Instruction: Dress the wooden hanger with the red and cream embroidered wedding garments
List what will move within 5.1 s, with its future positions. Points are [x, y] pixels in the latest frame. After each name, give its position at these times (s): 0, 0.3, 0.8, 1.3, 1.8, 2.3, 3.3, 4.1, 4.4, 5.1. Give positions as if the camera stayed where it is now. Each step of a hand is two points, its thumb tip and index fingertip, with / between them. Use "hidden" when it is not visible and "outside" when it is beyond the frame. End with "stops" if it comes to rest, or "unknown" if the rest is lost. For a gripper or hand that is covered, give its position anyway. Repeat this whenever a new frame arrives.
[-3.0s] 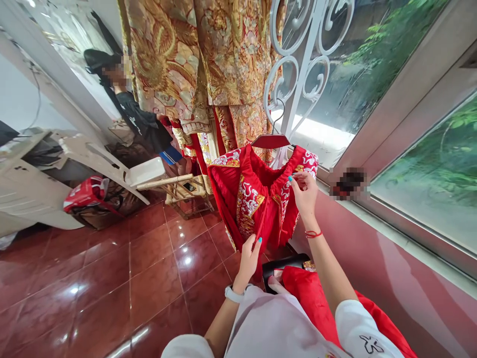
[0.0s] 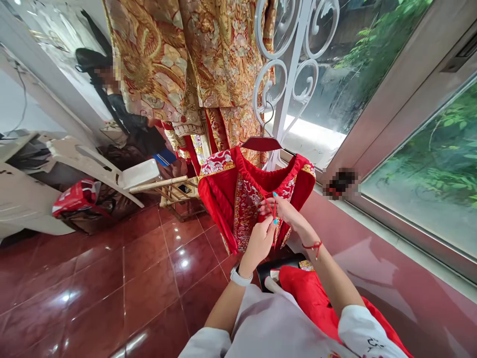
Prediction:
red embroidered pleated skirt: [255, 199] [250, 205] [258, 210] [264, 207] [262, 210] [266, 208] [258, 205] [268, 203] [264, 205] [261, 202]
left hand: [278, 221]/[276, 232] [273, 225]/[270, 242] [237, 136]/[237, 137] unknown
right hand: [272, 196]/[268, 206] [266, 165]/[265, 169] [256, 179]/[266, 184] [269, 177]/[278, 182] [278, 182]/[287, 186] [273, 176]/[284, 183] [265, 161]/[266, 165] [330, 179]/[310, 169] [278, 203]/[265, 194] [260, 200]/[263, 199]

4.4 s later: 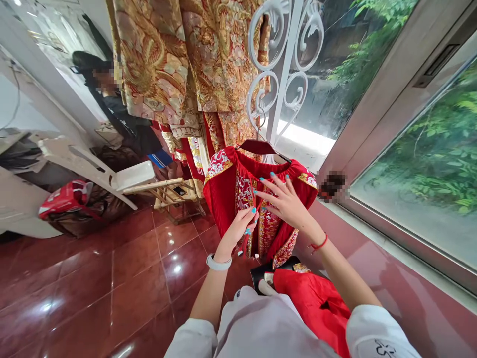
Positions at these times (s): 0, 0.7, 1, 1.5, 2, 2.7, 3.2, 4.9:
left hand: [257, 209]/[254, 222] [259, 205]/[256, 221] [243, 196]/[251, 187] [265, 179]/[279, 175] [177, 176]/[170, 169] [194, 181]/[187, 173] [222, 161]/[225, 158] [227, 170]/[224, 178]
right hand: [270, 202]/[259, 193] [254, 199]/[257, 199] [268, 189]/[255, 189] [273, 191]/[266, 191] [286, 192]/[282, 197] [298, 183]/[294, 187] [297, 161]/[295, 157] [287, 172]/[298, 180]

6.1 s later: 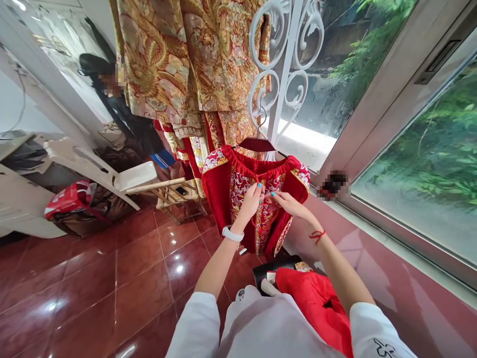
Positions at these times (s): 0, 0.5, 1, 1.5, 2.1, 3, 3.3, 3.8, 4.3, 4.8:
left hand: [265, 180]/[263, 192] [274, 188]/[269, 203] [277, 199]/[273, 214] [260, 194]/[265, 197] [248, 178]/[244, 190] [252, 175]/[254, 162] [260, 171]/[263, 161] [262, 168]/[265, 170] [250, 163]/[251, 169] [242, 174]/[240, 178]

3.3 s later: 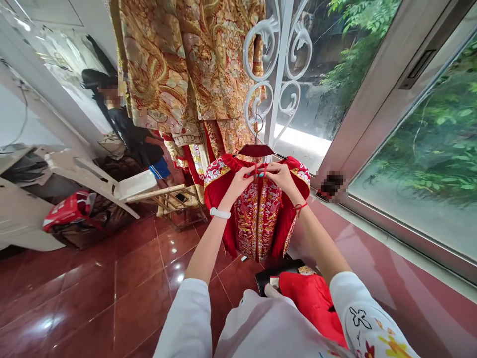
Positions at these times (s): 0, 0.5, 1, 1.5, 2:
left hand: [259, 175]/[261, 165] [261, 172]/[263, 174] [249, 168]/[250, 174] [241, 178]/[240, 182] [218, 168]/[215, 158]
right hand: [262, 169]/[261, 174] [264, 172]/[260, 177] [279, 164]/[272, 173] [280, 177]/[283, 181] [299, 163]/[295, 164]

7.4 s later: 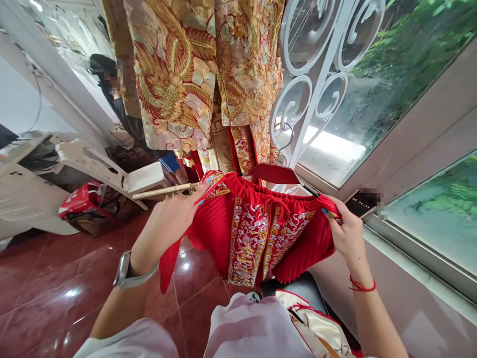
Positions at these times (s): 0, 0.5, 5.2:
red embroidered pleated skirt: [259, 229] [288, 225] [296, 259]
red embroidered jacket: [177, 244] [223, 217] hidden
left hand: [195, 205]/[208, 186] [254, 189]/[250, 168] unknown
right hand: [327, 211]/[320, 197] [312, 217]/[307, 202] unknown

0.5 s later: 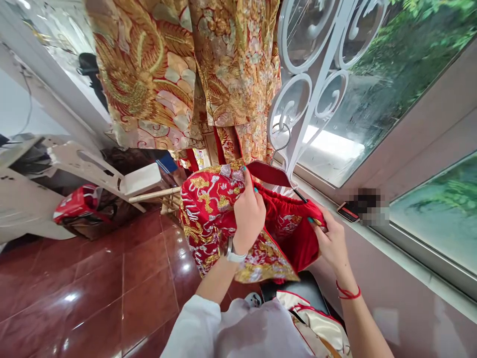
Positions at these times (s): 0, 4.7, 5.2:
red embroidered pleated skirt: [287, 227] [296, 262] [296, 262]

